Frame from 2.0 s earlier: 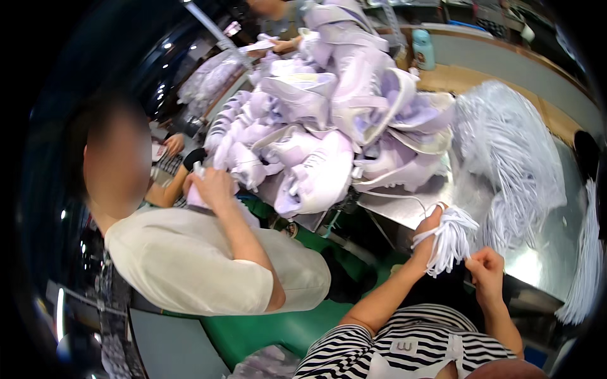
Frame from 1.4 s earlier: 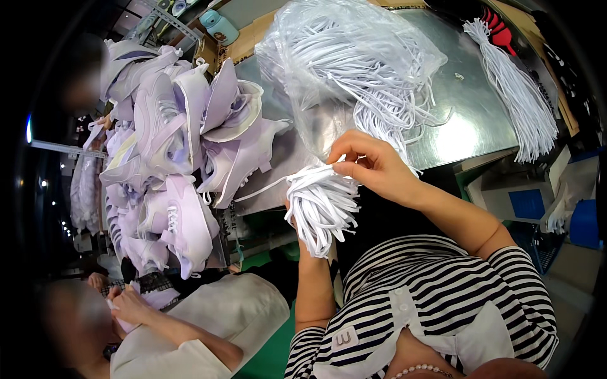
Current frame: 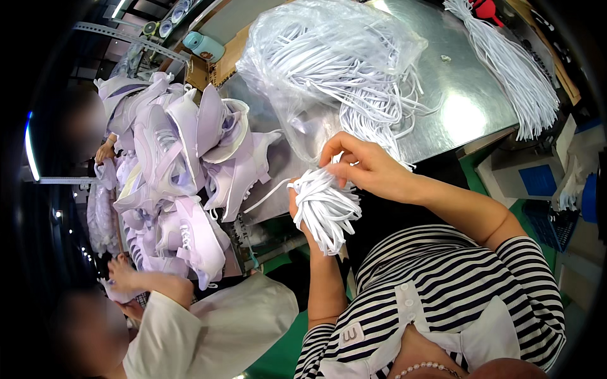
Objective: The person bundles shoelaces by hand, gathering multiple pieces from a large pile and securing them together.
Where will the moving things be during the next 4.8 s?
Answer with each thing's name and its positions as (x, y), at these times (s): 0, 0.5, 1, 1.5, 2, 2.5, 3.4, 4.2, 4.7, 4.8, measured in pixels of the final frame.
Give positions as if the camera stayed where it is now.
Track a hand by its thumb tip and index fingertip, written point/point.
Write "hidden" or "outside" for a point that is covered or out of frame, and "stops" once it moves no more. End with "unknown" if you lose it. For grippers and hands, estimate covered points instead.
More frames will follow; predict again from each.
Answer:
bundle of white shoelaces: (323, 204) (327, 192) (336, 181) (346, 168) (323, 184) (301, 174) (294, 166) (289, 167) (292, 171) (295, 168)
left hand: (296, 188)/(308, 183) (327, 142)/(342, 142) (413, 110)/(422, 112) (356, 115)/(369, 109) (291, 174)/(308, 156) (296, 163)/(299, 150) (287, 156)/(293, 144) (296, 151)/(298, 140) (285, 157)/(289, 145) (287, 157)/(291, 146)
right hand: (332, 176)/(328, 170) (336, 159)/(324, 150) (352, 151)/(344, 135) (375, 197)/(362, 187) (356, 186)/(350, 172) (336, 178)/(329, 176) (327, 231)/(312, 220) (328, 217)/(318, 202) (325, 192)/(312, 187) (330, 191)/(320, 186)

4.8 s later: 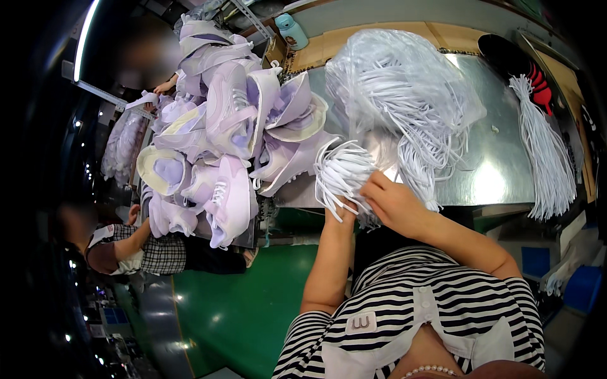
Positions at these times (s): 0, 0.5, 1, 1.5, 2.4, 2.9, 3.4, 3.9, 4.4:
bundle of white shoelaces: (345, 175) (348, 171) (356, 176) (343, 186) (340, 194) (337, 196) (346, 192) (337, 199) (356, 185)
left hand: (339, 163)/(345, 155) (356, 171)/(364, 163) (352, 174)/(359, 164) (332, 178)/(339, 168) (337, 195)/(335, 174) (314, 182)/(329, 171) (332, 178)/(343, 167) (359, 186)/(358, 178) (379, 184)/(380, 179)
right hand: (370, 205)/(364, 198) (357, 219)/(353, 193) (367, 216)/(369, 212) (332, 246)/(332, 239) (364, 214)/(362, 203) (369, 198)/(368, 197) (375, 193)/(373, 187) (352, 211)/(340, 205) (373, 157)/(370, 157)

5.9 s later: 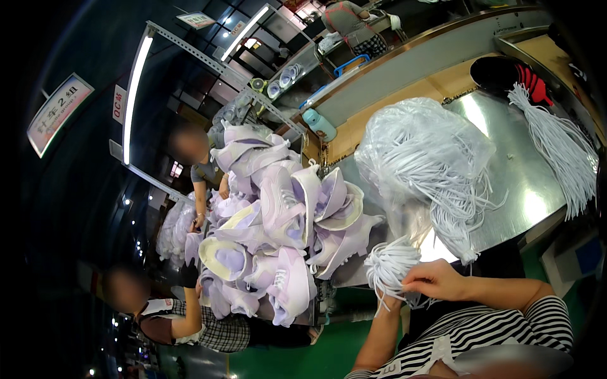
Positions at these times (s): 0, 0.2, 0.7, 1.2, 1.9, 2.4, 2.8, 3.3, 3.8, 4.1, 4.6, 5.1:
bundle of white shoelaces: (393, 270) (391, 271) (394, 279) (401, 282) (394, 282) (398, 286) (421, 264) (421, 265) (423, 267) (404, 275) (388, 273) (392, 272)
left hand: (409, 267)/(406, 256) (382, 264)/(386, 251) (391, 273)/(396, 262) (399, 273)/(402, 262) (377, 270)/(388, 262) (407, 273)/(415, 264) (425, 259)/(432, 248) (427, 259)/(434, 250) (426, 260)/(434, 250) (406, 265)/(417, 255) (384, 267)/(394, 255) (402, 272)/(398, 257)
right hand: (408, 287)/(409, 284) (421, 281)/(414, 259) (423, 262)/(420, 260) (421, 266)/(416, 250) (428, 256)/(422, 248) (415, 277)/(406, 260) (444, 237)/(445, 242) (442, 251)/(441, 248) (452, 232)/(449, 232) (435, 247)/(430, 246) (414, 276)/(407, 267) (417, 272)/(412, 263)

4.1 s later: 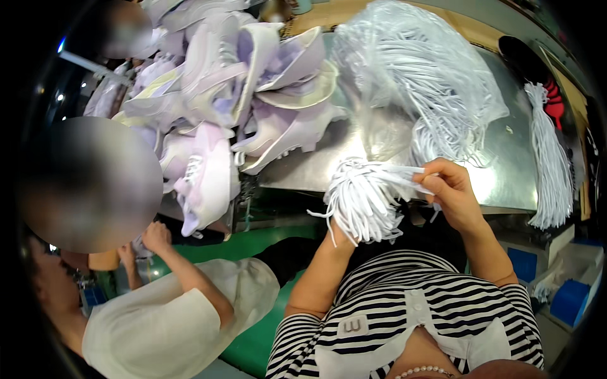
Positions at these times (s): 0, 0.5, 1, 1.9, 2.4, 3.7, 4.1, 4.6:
bundle of white shoelaces: (365, 197) (345, 188) (352, 189) (363, 174) (378, 171) (395, 170) (413, 164) (411, 178)
left hand: (366, 184)/(382, 176) (337, 176)/(351, 165) (363, 191)/(360, 170) (355, 180)/(353, 168) (373, 182)/(370, 175) (397, 173)/(388, 165) (401, 167)/(393, 164) (399, 162)/(397, 154)
right hand: (423, 180)/(415, 176) (387, 208)/(382, 191) (389, 202)/(384, 187) (439, 149)/(429, 139) (428, 154)/(416, 147) (443, 192)/(431, 179) (441, 161)/(442, 147) (401, 146)/(399, 143)

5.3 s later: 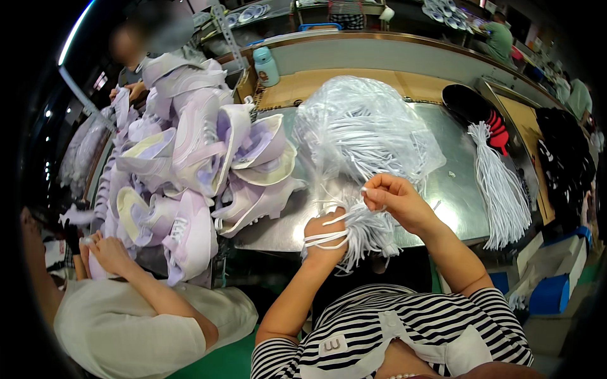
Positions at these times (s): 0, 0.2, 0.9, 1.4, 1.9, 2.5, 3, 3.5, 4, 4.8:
bundle of white shoelaces: (360, 229) (353, 223) (343, 224) (344, 222) (336, 231) (328, 231) (311, 229) (322, 228) (332, 221) (327, 238)
left hand: (342, 223)/(342, 217) (334, 220)/(333, 214) (327, 222)/(324, 216) (333, 220)/(326, 213) (330, 221)/(327, 216) (330, 217)/(322, 212) (285, 212)/(298, 204) (305, 216)/(314, 205) (317, 217)/(324, 206) (304, 202)/(304, 219)
right hand: (368, 196)/(364, 197) (374, 226)/(375, 227) (369, 245)/(368, 248) (366, 213)/(365, 188) (367, 211)/(360, 202) (344, 239)/(340, 236) (348, 211)/(342, 201) (345, 227)/(343, 215) (339, 244)/(336, 223) (455, 185)/(455, 177)

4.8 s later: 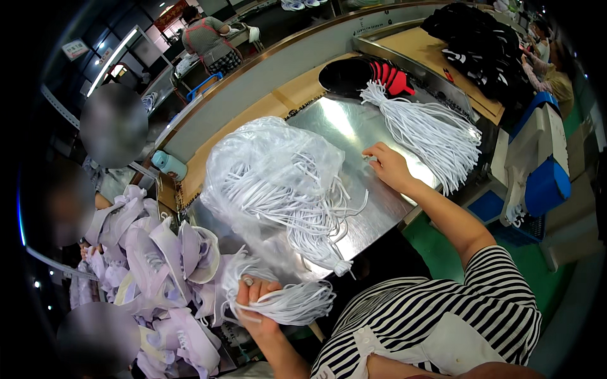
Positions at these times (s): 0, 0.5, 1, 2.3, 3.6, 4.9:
bundle of white shoelaces: (275, 296) (267, 298) (259, 293) (272, 282) (286, 282) (301, 289)
pale rubber band: (368, 159) (330, 189) (281, 243) (294, 247) (298, 263) (320, 279)
left hand: (239, 280)/(247, 293) (247, 276)/(253, 287) (231, 272)/(240, 280) (289, 268)/(288, 264) (300, 265)/(299, 258) (306, 277)/(310, 281)
right hand: (368, 163)/(364, 157) (331, 185)/(330, 185) (281, 234)/(285, 241) (298, 221)/(302, 231) (296, 261)/(303, 265) (325, 290)/(289, 299)

